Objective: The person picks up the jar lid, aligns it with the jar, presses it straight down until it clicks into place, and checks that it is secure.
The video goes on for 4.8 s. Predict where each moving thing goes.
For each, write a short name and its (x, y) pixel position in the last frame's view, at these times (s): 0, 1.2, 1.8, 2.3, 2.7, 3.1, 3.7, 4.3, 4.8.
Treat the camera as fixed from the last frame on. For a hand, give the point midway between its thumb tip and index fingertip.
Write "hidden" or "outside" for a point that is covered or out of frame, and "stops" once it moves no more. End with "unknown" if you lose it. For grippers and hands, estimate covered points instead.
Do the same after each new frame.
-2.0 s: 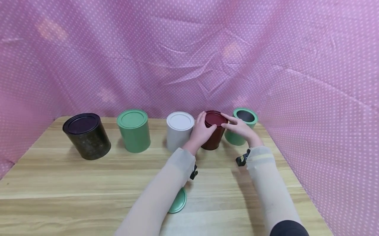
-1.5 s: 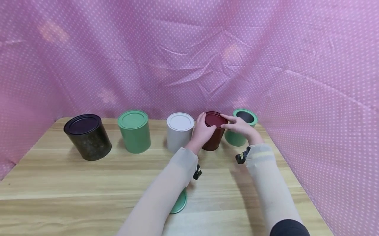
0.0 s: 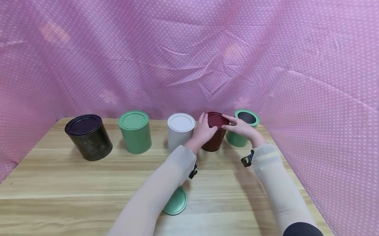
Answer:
green jar lid: (174, 201) (174, 201) (174, 201) (174, 201) (174, 201) (174, 201) (174, 194) (176, 187) (183, 174)
left hand: (208, 119) (182, 155) (159, 181) (162, 191) (162, 193) (164, 194) (165, 193) (167, 186) (175, 173)
right hand: (220, 120) (204, 149) (183, 185) (180, 193) (179, 195) (179, 194) (178, 194) (181, 186) (188, 173)

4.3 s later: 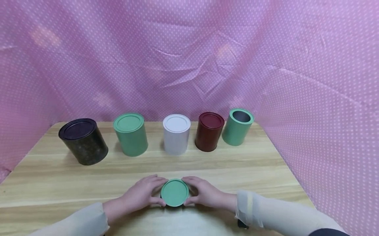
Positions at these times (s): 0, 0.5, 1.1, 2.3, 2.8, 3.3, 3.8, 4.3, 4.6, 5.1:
green jar lid: (175, 193) (181, 179) (196, 166) (235, 129) (245, 113) (243, 107) (243, 106) (242, 109) (240, 111) (240, 113)
left hand: (165, 191) (173, 177) (186, 164) (225, 127) (234, 112) (233, 106) (234, 105) (233, 109) (232, 111) (231, 113)
right hand: (179, 190) (186, 177) (202, 163) (239, 130) (248, 115) (245, 108) (246, 108) (244, 111) (243, 112) (242, 114)

